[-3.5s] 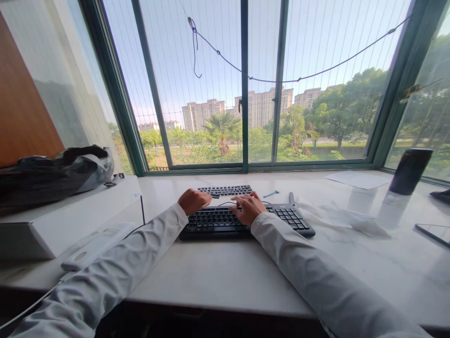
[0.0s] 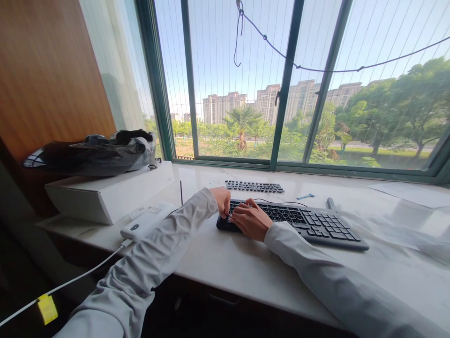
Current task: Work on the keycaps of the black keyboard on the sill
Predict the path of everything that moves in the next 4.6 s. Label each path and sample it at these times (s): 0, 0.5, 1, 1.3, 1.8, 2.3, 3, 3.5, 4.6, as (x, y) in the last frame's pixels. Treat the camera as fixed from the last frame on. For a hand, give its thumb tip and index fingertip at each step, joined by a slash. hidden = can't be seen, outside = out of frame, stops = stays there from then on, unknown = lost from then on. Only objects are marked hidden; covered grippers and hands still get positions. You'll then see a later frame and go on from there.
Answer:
medium black keycap: hidden hidden hidden hidden hidden hidden hidden (242, 191) (241, 201)
left hand: (225, 219)/(229, 215) (224, 199)/(224, 197) (226, 216)/(219, 208) (227, 216)/(220, 208) (229, 217)/(221, 206) (228, 200)/(221, 196) (231, 189)/(230, 190) (240, 193)/(238, 193) (237, 203)/(242, 197)
right hand: (232, 220)/(236, 224) (233, 221)/(228, 216) (239, 217)/(234, 213) (239, 217)/(234, 213) (240, 217)/(234, 213) (240, 216)/(235, 213) (251, 207)/(250, 208) (251, 201)/(252, 196) (246, 204)/(244, 203)

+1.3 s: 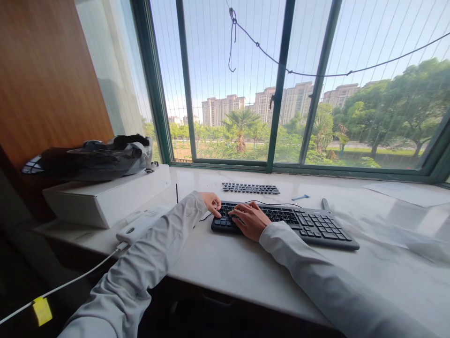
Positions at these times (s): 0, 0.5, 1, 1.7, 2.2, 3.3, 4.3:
medium black keycap: hidden hidden hidden hidden (237, 192) (236, 202) (220, 212)
left hand: (221, 218)/(216, 210) (224, 218)/(216, 208) (223, 202)/(217, 198) (227, 191)/(226, 192) (235, 195)/(233, 195) (232, 204)/(236, 199) (219, 213)/(223, 210)
right hand: (233, 219)/(228, 214) (234, 218)/(228, 215) (234, 218)/(229, 214) (245, 208)/(245, 210) (245, 202)/(247, 198) (240, 206)/(239, 204) (230, 218)/(227, 214)

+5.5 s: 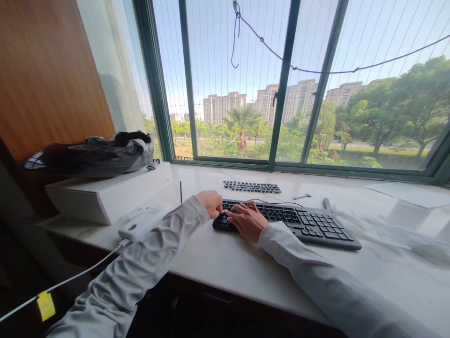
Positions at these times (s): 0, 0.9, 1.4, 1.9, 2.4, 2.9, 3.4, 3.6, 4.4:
small black keycap: hidden hidden hidden hidden hidden (246, 193) (246, 196) (248, 196) (232, 208)
left hand: (218, 213)/(222, 214) (217, 213)/(223, 213) (217, 192)/(221, 190) (233, 191)/(232, 188) (236, 186)/(232, 189) (242, 196)/(241, 197) (243, 198)/(239, 200) (245, 199)/(245, 197) (229, 212)/(233, 206)
right hand: (229, 219)/(223, 213) (230, 218)/(225, 215) (227, 219)/(224, 213) (240, 207)/(243, 210) (245, 203)/(245, 206) (248, 196)/(248, 194) (247, 198)/(247, 196) (248, 197)/(248, 196) (245, 205)/(243, 204)

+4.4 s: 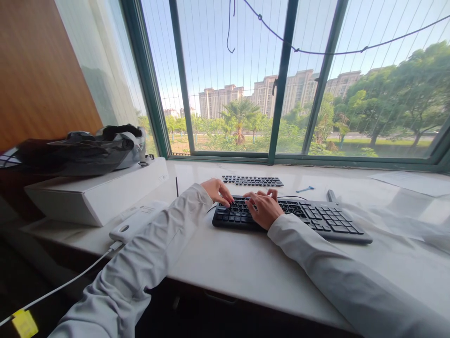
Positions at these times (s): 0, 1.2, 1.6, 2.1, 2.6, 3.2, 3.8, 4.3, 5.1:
left hand: (230, 208)/(234, 202) (231, 211)/(235, 206) (230, 211)/(234, 206) (228, 210)/(234, 206) (228, 210)/(234, 206) (230, 212)/(234, 208) (230, 211)/(234, 208) (225, 191)/(227, 190) (238, 185)/(236, 183)
right hand: (247, 200)/(244, 199) (243, 206)/(240, 209) (242, 207)/(239, 211) (238, 212)/(232, 213) (235, 214)/(233, 214) (234, 215)/(235, 216) (233, 214)/(236, 217) (233, 213)/(228, 209) (244, 201)/(247, 204)

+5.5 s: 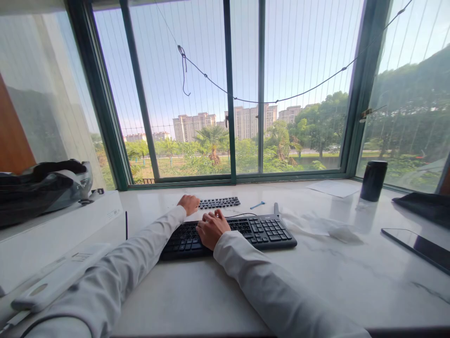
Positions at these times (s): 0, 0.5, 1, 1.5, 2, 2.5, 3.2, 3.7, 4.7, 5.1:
small black keycap: hidden (199, 218) (199, 217) (199, 218) (197, 219) (197, 220) (188, 234) stops
left hand: (198, 208)/(197, 209) (198, 219)/(199, 216) (198, 220)/(197, 216) (198, 222)/(200, 215) (196, 224)/(199, 216) (196, 225)/(197, 218) (187, 235)/(189, 231) stops
right hand: (197, 227)/(202, 230) (203, 218)/(203, 216) (200, 216)/(196, 216) (200, 218)/(197, 218) (198, 219)/(200, 220) (199, 218)/(199, 220) (198, 232)/(194, 235) (198, 234)/(193, 237) (200, 236)/(188, 237) (200, 235)/(188, 240)

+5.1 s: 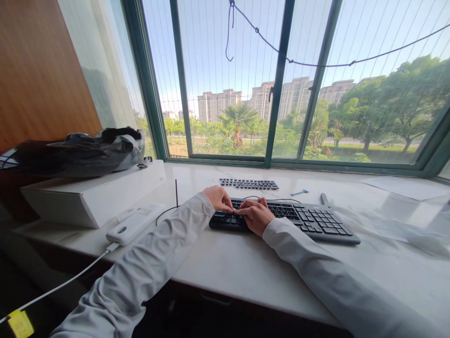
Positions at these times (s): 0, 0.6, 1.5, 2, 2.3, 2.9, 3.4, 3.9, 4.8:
small black keycap: hidden hidden hidden hidden hidden hidden hidden (242, 186) (248, 193)
left hand: (233, 212)/(232, 207) (234, 214)/(231, 210) (234, 215)/(230, 211) (233, 211)/(230, 207) (224, 194)/(221, 192) (231, 190)/(228, 188) (238, 188)/(238, 187) (242, 187)/(240, 189) (247, 197)/(250, 190)
right hand: (244, 212)/(231, 214) (244, 214)/(232, 216) (243, 216)/(234, 220) (244, 212)/(230, 210) (245, 213)/(230, 212) (256, 204)/(253, 208) (256, 206)/(254, 207) (256, 197)/(255, 194) (252, 196)/(247, 195)

